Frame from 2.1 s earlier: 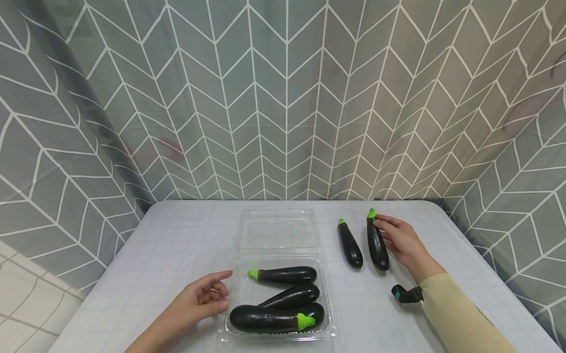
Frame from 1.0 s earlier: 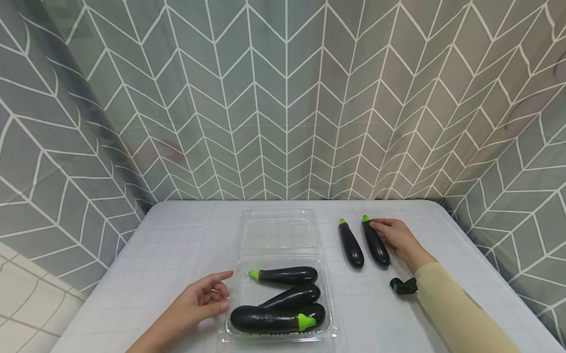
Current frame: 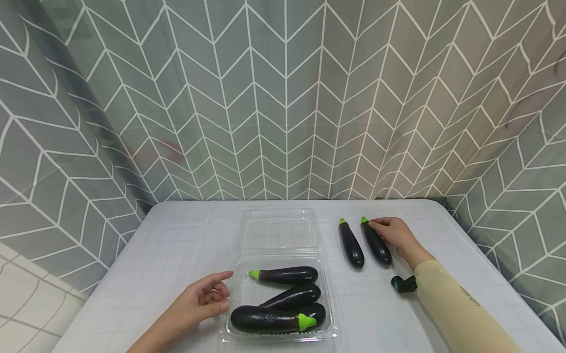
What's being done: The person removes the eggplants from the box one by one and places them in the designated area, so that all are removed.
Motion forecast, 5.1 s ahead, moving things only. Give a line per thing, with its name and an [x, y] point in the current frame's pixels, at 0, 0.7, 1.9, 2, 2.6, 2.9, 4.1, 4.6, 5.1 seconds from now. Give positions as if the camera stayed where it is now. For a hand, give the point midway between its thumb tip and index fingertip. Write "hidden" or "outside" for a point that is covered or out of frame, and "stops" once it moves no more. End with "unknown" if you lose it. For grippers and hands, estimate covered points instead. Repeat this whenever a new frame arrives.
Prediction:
right hand: [371, 224] [371, 223] [366, 213] [361, 214] [334, 232] [320, 249] [287, 301] [284, 314] [285, 330]

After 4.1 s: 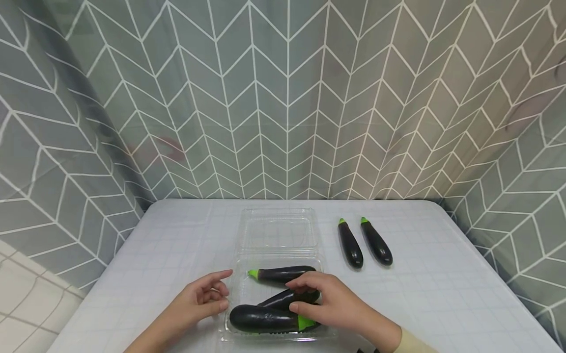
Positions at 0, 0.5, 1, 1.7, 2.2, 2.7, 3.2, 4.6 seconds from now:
dark purple eggplant with green stem: [267, 320] [267, 320] [267, 318] [273, 316] [285, 304] [304, 291] [315, 282] [355, 254]
right hand: [287, 300] [284, 314] [284, 329] [289, 317] [298, 284] [309, 269] [318, 258] [356, 226]

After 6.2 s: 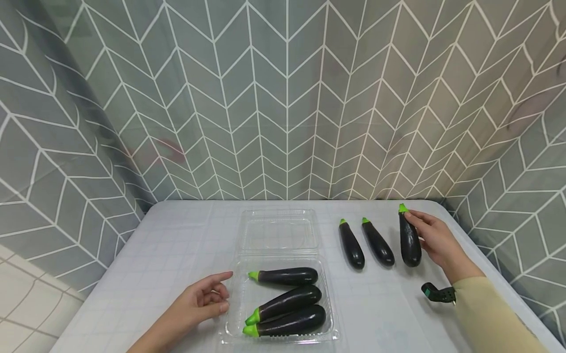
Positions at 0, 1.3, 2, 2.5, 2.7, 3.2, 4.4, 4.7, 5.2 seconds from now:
dark purple eggplant with green stem: [409, 238] [401, 242] stops
right hand: [409, 213] [391, 219] [388, 222] [391, 222] [391, 222] [399, 211] [347, 218] [333, 229] [319, 242]

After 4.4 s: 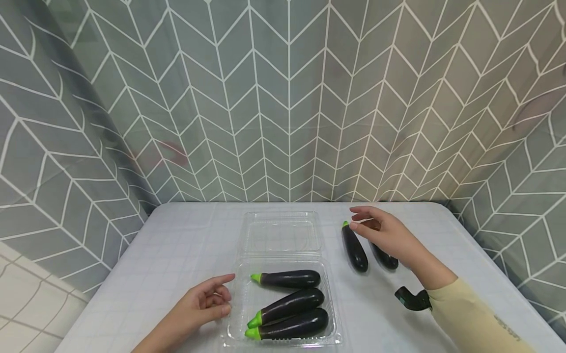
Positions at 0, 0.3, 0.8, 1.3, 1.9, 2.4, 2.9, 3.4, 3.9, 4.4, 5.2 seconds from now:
dark purple eggplant with green stem: [290, 305] [290, 305] [290, 305] [290, 305] [290, 305] [290, 305] [286, 306] [286, 307] [284, 298] [286, 286] [302, 272]
right hand: [350, 220] [335, 231] [321, 244] [305, 264] [290, 288] [285, 303] [285, 311] [284, 312] [281, 301] [282, 290] [295, 273]

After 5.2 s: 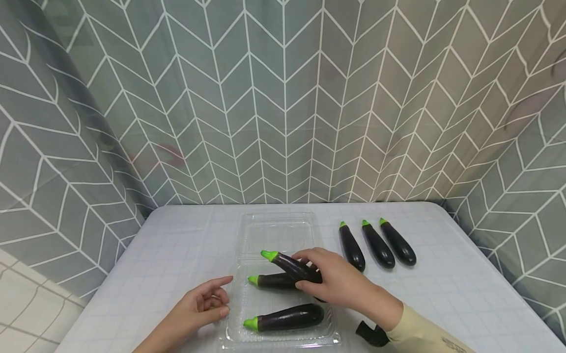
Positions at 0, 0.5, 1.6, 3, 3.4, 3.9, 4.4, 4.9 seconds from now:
dark purple eggplant with green stem: [300, 273] [315, 267] [350, 281] [380, 310] [381, 313] [381, 318] stops
right hand: [293, 274] [306, 268] [340, 275] [371, 302] [373, 306] stops

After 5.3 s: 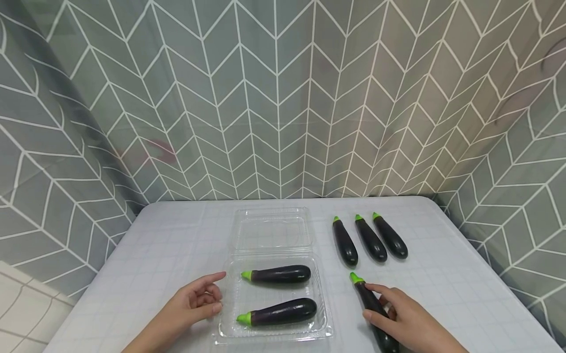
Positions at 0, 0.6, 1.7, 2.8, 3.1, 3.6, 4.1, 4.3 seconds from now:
dark purple eggplant with green stem: [375, 314] [371, 317] [368, 318] [364, 324] stops
right hand: [365, 302] [366, 301] [364, 300] [365, 273] [348, 265] [310, 271] [281, 287] [274, 296]

